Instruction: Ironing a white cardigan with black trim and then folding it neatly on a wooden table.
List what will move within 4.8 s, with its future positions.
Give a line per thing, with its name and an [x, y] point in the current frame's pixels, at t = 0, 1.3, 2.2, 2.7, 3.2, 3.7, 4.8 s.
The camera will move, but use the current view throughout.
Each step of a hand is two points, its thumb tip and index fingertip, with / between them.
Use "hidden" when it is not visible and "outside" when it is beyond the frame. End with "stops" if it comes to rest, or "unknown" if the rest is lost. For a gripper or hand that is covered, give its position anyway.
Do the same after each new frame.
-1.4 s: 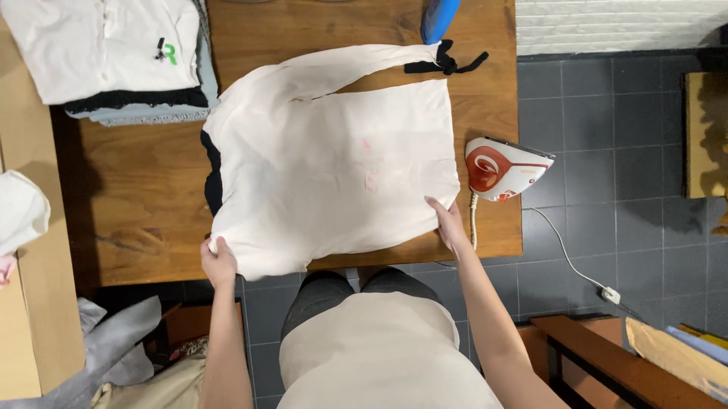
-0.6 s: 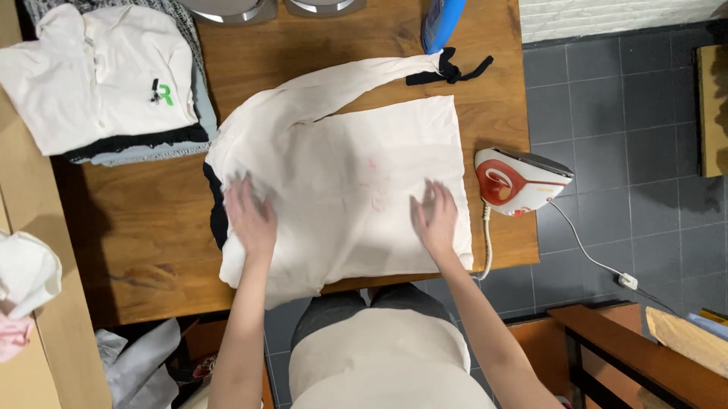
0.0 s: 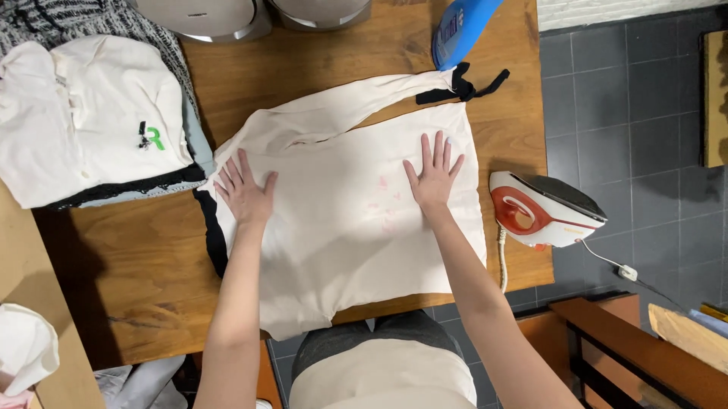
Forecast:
white cardigan with black trim: [341, 210] [343, 213] [343, 222] [345, 236] [340, 209] [340, 195] [329, 205]
left hand: [274, 174]/[240, 152] [280, 335]/[271, 345] [308, 360]/[313, 345] [285, 372]/[284, 354] [245, 302]/[244, 291] [277, 289]/[264, 291] [264, 265]/[275, 261]
right hand: [403, 160]/[423, 134] [462, 299]/[462, 279] [471, 295]/[466, 287] [484, 291]/[479, 286] [488, 245]/[482, 237] [450, 241]/[450, 230] [416, 305]/[403, 281]

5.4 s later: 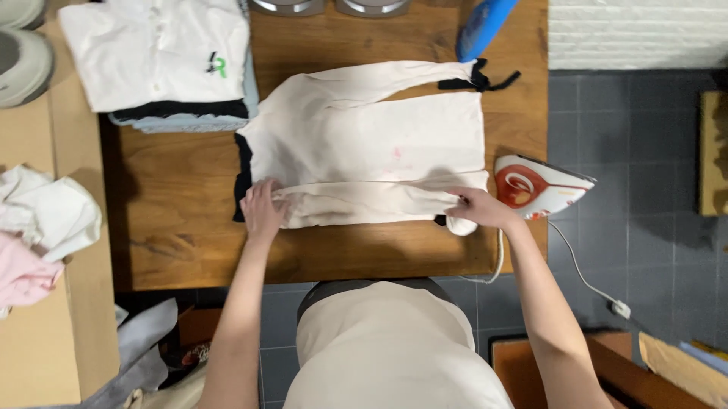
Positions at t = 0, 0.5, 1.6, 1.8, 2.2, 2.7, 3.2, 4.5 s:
white cardigan with black trim: [362, 153] [365, 156] [365, 155] [366, 155] [366, 153] [366, 155] [367, 150] [356, 196]
left hand: [289, 201]/[274, 180] [259, 212]/[259, 207] [343, 189]/[341, 184] [336, 181]/[334, 181] [372, 199]/[385, 190] [394, 211]/[405, 194] [307, 221]/[301, 229] [258, 253]/[244, 259]
right hand: [446, 214]/[445, 193] [469, 206]/[480, 197] [471, 205]/[475, 191] [471, 203]/[478, 186] [485, 200]/[487, 187] [454, 183]/[463, 155] [469, 216]/[482, 227] [460, 239]/[471, 244]

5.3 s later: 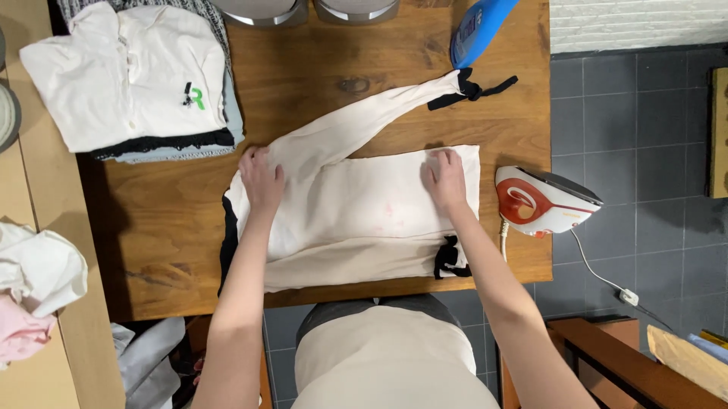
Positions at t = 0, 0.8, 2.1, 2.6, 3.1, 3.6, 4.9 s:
white cardigan with black trim: [350, 214] [346, 219] [342, 220] [359, 234] [354, 235] [349, 230] [361, 237]
left hand: [278, 167]/[267, 151] [265, 187]/[267, 180] [270, 207]/[265, 206] [276, 211]/[269, 213] [274, 213]/[268, 198] [393, 225]/[407, 214] [447, 186]/[449, 182]
right hand: [427, 168]/[432, 156] [445, 198]/[441, 195] [446, 145]/[456, 124] [491, 214]/[495, 206] [476, 203]/[490, 193] [464, 221]/[475, 210] [437, 232]/[447, 221]

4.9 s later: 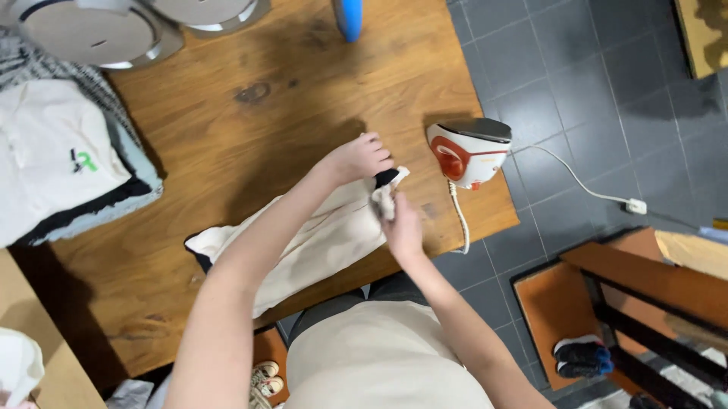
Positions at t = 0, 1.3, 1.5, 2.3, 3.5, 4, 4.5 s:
white cardigan with black trim: [307, 244] [275, 255] [283, 252] [317, 226] [309, 237] [169, 221] outside
left hand: [383, 167]/[381, 163] [232, 312]/[220, 336] [241, 302]/[231, 314] [378, 262]/[372, 241] [289, 232]/[282, 227] [115, 235]/[133, 220] outside
right hand: [383, 217]/[389, 202] [215, 257]/[189, 236] [210, 251]/[200, 245] [335, 166]/[325, 174] [314, 240]/[342, 233] [169, 204]/[183, 173] outside

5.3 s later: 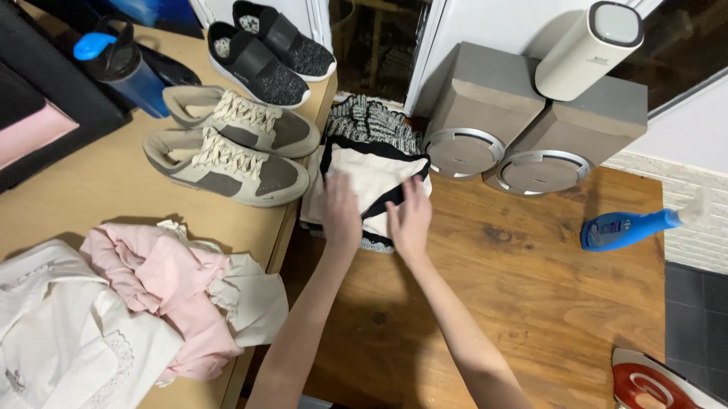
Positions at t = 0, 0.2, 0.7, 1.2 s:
white blouse with lace detail: [75, 335] [75, 335] [75, 335] [97, 312]
left hand: [353, 192]/[348, 173] [374, 211]/[368, 191] [178, 321]/[138, 313] [81, 404]/outside
right hand: [387, 201]/[405, 177] [372, 223]/[374, 196] [386, 327]/[389, 311] [329, 359]/[324, 356]

